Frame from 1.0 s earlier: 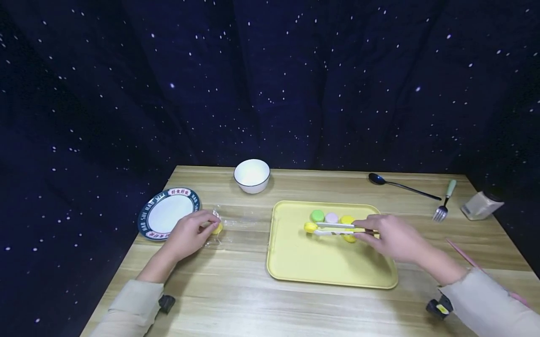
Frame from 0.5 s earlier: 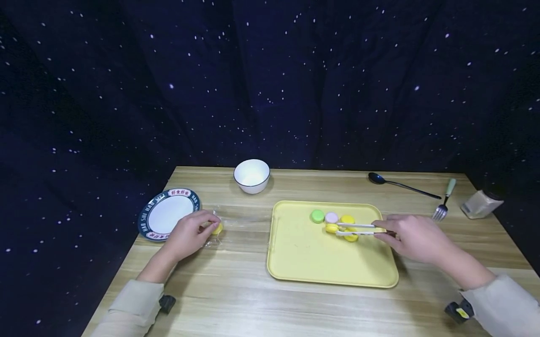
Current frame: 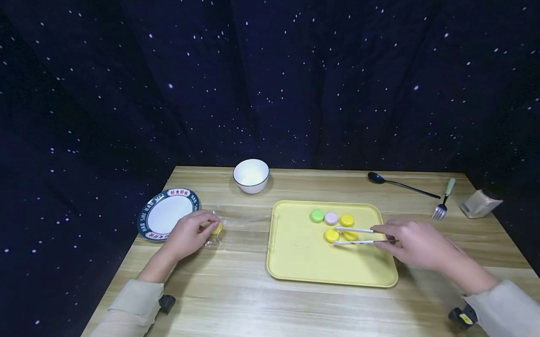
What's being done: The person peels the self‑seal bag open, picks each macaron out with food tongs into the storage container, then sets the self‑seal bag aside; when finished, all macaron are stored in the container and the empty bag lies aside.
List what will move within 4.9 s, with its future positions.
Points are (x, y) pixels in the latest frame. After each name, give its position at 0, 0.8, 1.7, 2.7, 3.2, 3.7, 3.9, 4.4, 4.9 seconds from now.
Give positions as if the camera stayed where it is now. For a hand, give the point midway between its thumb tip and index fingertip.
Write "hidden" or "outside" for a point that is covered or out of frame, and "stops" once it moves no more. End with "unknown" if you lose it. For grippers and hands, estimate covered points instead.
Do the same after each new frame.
white food tongs: (364, 237) (364, 234) (282, 222) (239, 226) (235, 227) (243, 227) (250, 228) (290, 225) (339, 229)
yellow macaron: (218, 228) (218, 228) (218, 228) (218, 228) (218, 228) (219, 228) (227, 229) (265, 225) (311, 226)
right hand: (365, 234) (366, 234) (284, 221) (242, 223) (236, 226) (245, 225) (253, 224) (293, 224) (340, 229)

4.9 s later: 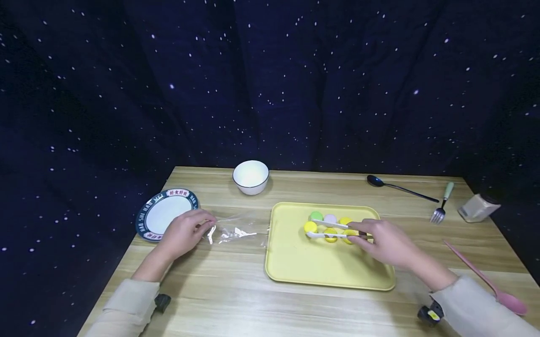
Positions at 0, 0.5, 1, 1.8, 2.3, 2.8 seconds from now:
white food tongs: (338, 231) (339, 234) (342, 232) (341, 230) (337, 231) (358, 222)
right hand: (340, 231) (340, 233) (342, 230) (340, 232) (337, 232) (359, 223)

